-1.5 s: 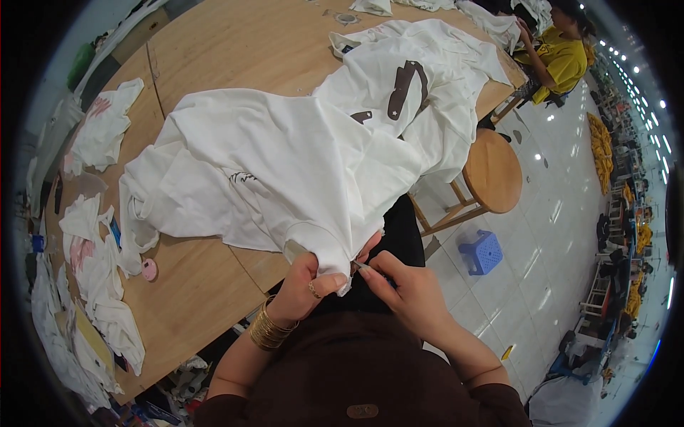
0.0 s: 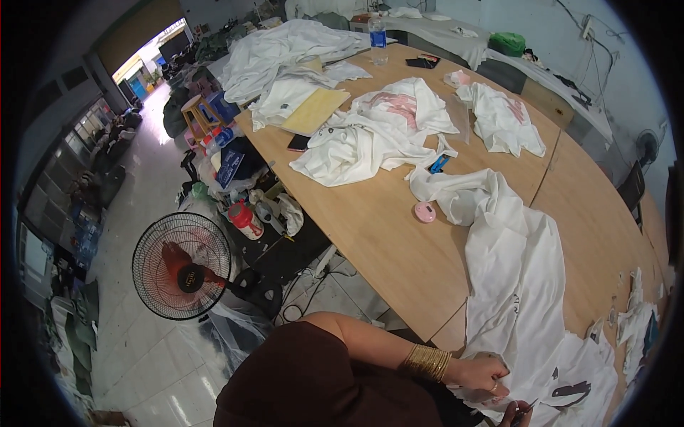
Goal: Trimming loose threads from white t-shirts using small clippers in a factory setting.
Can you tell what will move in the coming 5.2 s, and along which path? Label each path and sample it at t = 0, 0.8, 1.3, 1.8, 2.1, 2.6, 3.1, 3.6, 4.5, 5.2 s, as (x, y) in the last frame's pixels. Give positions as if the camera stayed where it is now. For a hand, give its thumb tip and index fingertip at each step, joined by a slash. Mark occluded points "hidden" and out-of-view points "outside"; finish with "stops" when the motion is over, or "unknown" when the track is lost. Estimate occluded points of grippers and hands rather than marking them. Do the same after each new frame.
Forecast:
white t-shirt with black lettering: (518, 294) (538, 321) (538, 336) stops
small blue-handled thread clippers: (527, 411) (481, 414) (481, 409) (479, 409) (488, 409) (477, 410) stops
left hand: (502, 391)/(498, 389) (488, 399)/(495, 400) (485, 398)/(497, 400) (483, 400)/(494, 401) (477, 398)/(484, 399) (475, 393)/(483, 395) (478, 394)/(481, 396) (481, 396)/(486, 399) (473, 397)/(476, 398) (473, 398)/(474, 399)
right hand: (513, 402)/(515, 403) (480, 419)/(482, 411) (483, 417)/(469, 415) (480, 415)/(470, 414) (486, 415)/(479, 414) (478, 415)/(469, 413) (479, 414)/(471, 414) (477, 415)/(469, 418) (475, 415)/(465, 422) (474, 414)/(463, 422)

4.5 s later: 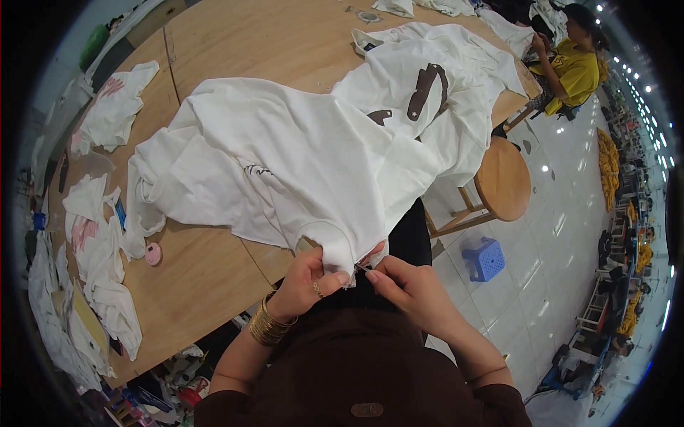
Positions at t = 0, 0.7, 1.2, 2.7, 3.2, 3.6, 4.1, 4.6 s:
small blue-handled thread clippers: (366, 270) (366, 273) (368, 272) (368, 268) (368, 267) (369, 266) (377, 260) (417, 246)
left hand: (342, 275)/(351, 264) (342, 277)/(350, 268) (344, 277)/(352, 266) (348, 278)/(351, 266) (342, 271)/(353, 263) (353, 275)/(357, 264) (353, 250)/(358, 255) (342, 251)/(353, 263)
right hand: (371, 277)/(383, 281) (368, 280)/(381, 285) (371, 281)/(385, 282) (370, 276)/(382, 279) (371, 275)/(381, 280) (370, 272)/(381, 274) (383, 271)/(388, 272) (387, 250)/(390, 245)

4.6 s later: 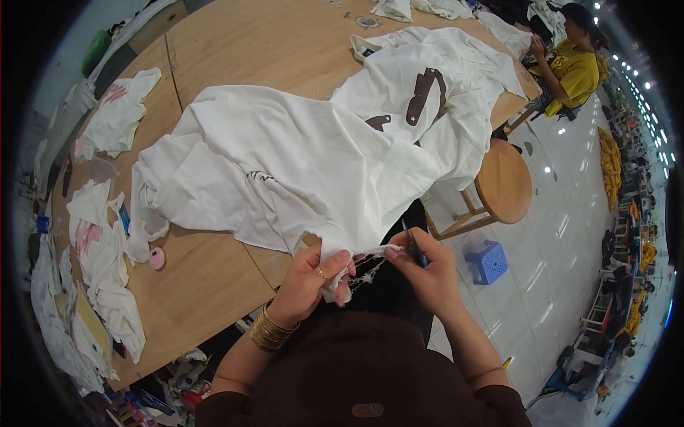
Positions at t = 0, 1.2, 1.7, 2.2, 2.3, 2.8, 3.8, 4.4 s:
small blue-handled thread clippers: (416, 250) (362, 265) (361, 264) (364, 265) (363, 265) (362, 266) (370, 271) (372, 275)
left hand: (342, 255)/(353, 267) (334, 261)/(342, 266) (337, 263)/(345, 268) (335, 264)/(343, 268) (335, 264)/(343, 268) (336, 266)/(343, 271) (340, 267)/(348, 273) (341, 269)/(346, 276)
right hand: (387, 253)/(390, 249) (370, 270)/(363, 279) (366, 269)/(365, 272) (368, 274)/(366, 279) (367, 273)/(364, 277) (368, 275)/(363, 274) (368, 276)/(376, 272) (367, 281)/(378, 277)

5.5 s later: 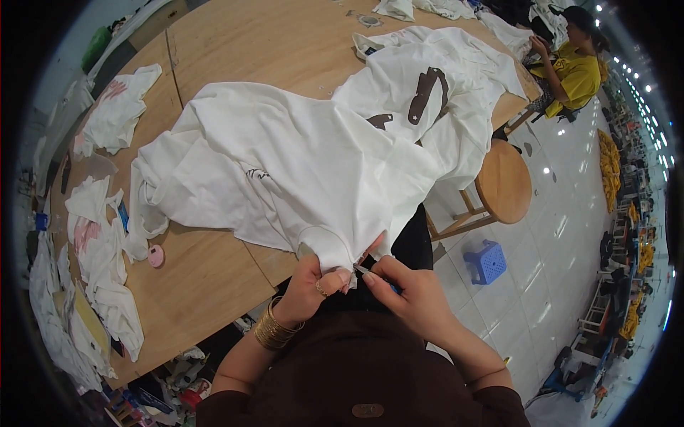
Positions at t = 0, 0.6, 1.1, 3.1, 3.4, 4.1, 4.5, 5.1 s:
small blue-handled thread clippers: (372, 275) (373, 273) (374, 274) (375, 274) (375, 274) (373, 272) (372, 265) (381, 262)
right hand: (368, 282)/(378, 278) (369, 277)/(380, 277) (369, 280)/(379, 278) (368, 281)/(384, 277) (368, 281)/(384, 277) (367, 279)/(379, 275) (367, 272)/(376, 269) (373, 257)/(370, 236)

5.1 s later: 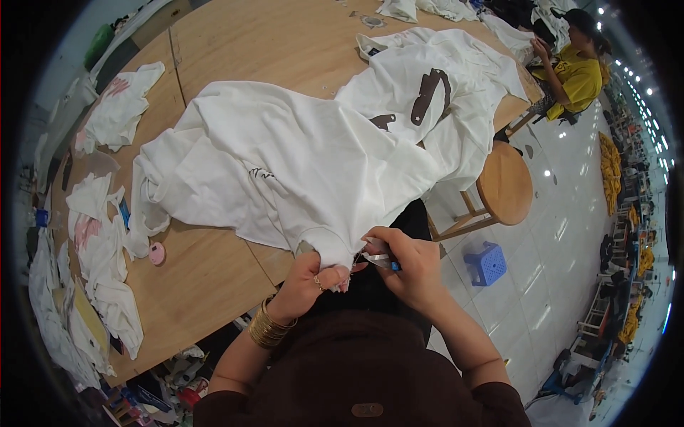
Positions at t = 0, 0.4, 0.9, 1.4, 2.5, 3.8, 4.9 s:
small blue-handled thread clippers: (383, 262) (388, 252) (391, 261) (362, 269) stops
left hand: (341, 269)/(349, 269) (339, 252)/(350, 244) (329, 255)/(345, 243) (332, 261)/(346, 236) (333, 264)/(343, 244) (331, 269)/(346, 244) (334, 270)/(353, 237)
right hand: (375, 257)/(373, 235) (371, 259)/(376, 240) (373, 266)/(381, 242) (367, 273)/(365, 286) (360, 269)/(352, 268) (363, 273)/(363, 283) (365, 274)/(370, 279)

